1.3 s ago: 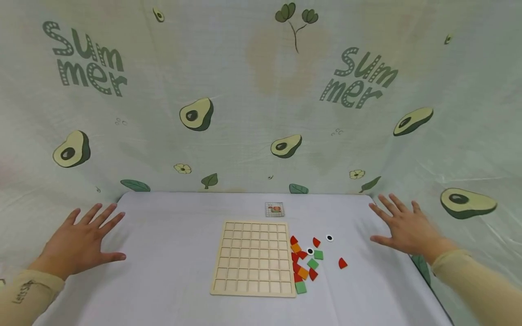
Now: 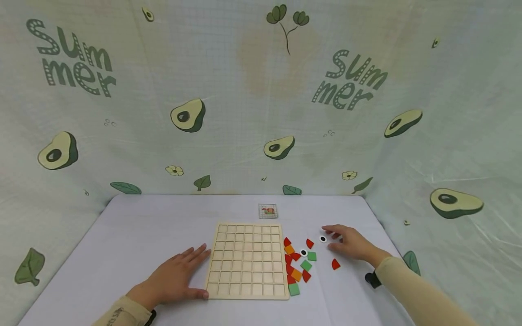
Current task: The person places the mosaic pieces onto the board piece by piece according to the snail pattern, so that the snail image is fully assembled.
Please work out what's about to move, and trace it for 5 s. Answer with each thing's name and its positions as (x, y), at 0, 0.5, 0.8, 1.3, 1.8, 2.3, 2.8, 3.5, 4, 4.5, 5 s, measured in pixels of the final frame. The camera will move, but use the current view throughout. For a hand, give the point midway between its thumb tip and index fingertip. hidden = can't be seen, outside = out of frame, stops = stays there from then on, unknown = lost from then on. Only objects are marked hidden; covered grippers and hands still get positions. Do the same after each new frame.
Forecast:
white eye tile with black dot: (323, 239) (323, 238) (323, 239) (324, 238) (316, 233) (271, 227) (234, 235) stops
right hand: (328, 241) (325, 243) (325, 244) (325, 243) (316, 237) (270, 231) (232, 238) (230, 238) (232, 238) (233, 236) (294, 238)

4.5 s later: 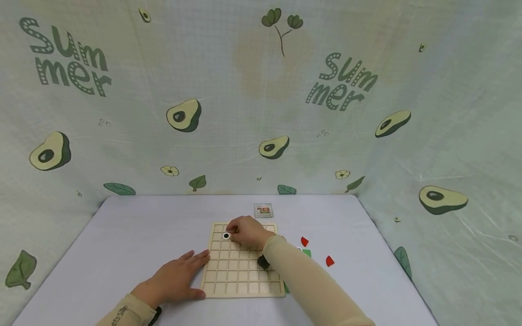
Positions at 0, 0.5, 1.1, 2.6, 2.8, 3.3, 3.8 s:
white eye tile with black dot: (299, 251) (299, 251) (299, 251) (302, 245) (302, 242) (296, 237) (269, 229)
right hand: (229, 236) (289, 236) (302, 253) (301, 250) (301, 248) (295, 241) (269, 234)

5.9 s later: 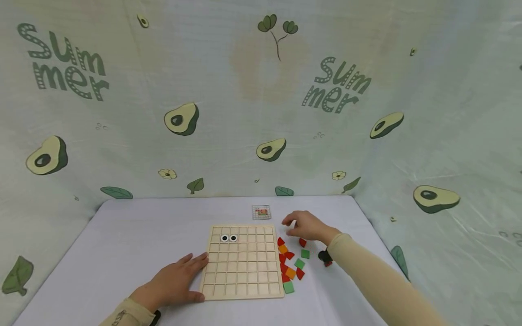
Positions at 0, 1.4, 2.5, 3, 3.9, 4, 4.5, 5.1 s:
red quarter-circle tile: (303, 243) (302, 243) (301, 240) (298, 238) (243, 238) (235, 241) (225, 245) (223, 247)
right hand: (285, 232) (304, 247) (303, 246) (299, 242) (243, 242) (236, 245) (225, 250) (224, 249)

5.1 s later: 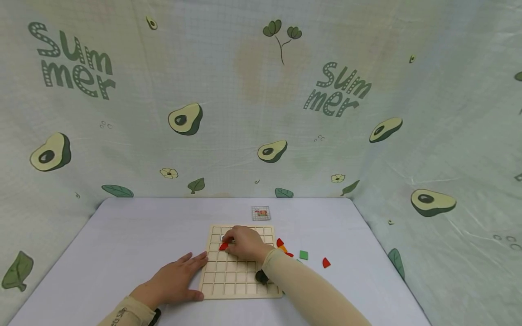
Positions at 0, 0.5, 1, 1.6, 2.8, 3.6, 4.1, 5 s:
red quarter-circle tile: (280, 242) (280, 242) (280, 242) (280, 242) (281, 242) (286, 236) (286, 237) (291, 245)
right hand: (224, 249) (232, 248) (283, 246) (290, 250) (284, 245) (283, 244) (285, 242) (289, 250)

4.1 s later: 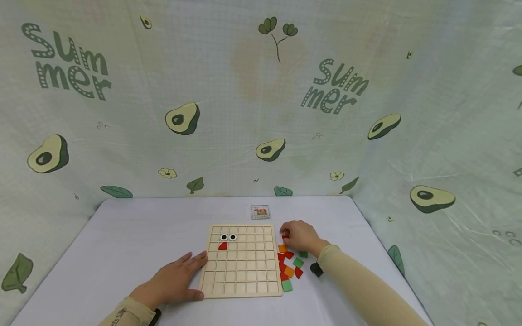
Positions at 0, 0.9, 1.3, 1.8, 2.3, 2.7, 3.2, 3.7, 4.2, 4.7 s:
red quarter-circle tile: (285, 235) (290, 243) (290, 239) (289, 240) (289, 240) (290, 240) (286, 235) (259, 234) (238, 242) (232, 245)
right hand: (284, 240) (289, 248) (292, 240) (290, 245) (289, 245) (289, 245) (285, 239) (258, 238) (236, 247) (233, 249)

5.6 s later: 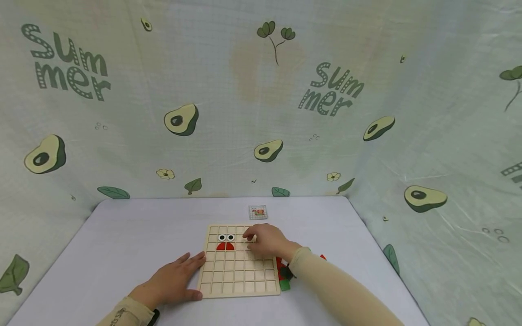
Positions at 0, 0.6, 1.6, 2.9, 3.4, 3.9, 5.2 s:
red quarter-circle tile: (286, 255) (286, 255) (287, 251) (290, 252) (290, 250) (286, 245) (241, 245)
right hand: (247, 246) (292, 249) (288, 256) (290, 257) (291, 254) (286, 249) (240, 250)

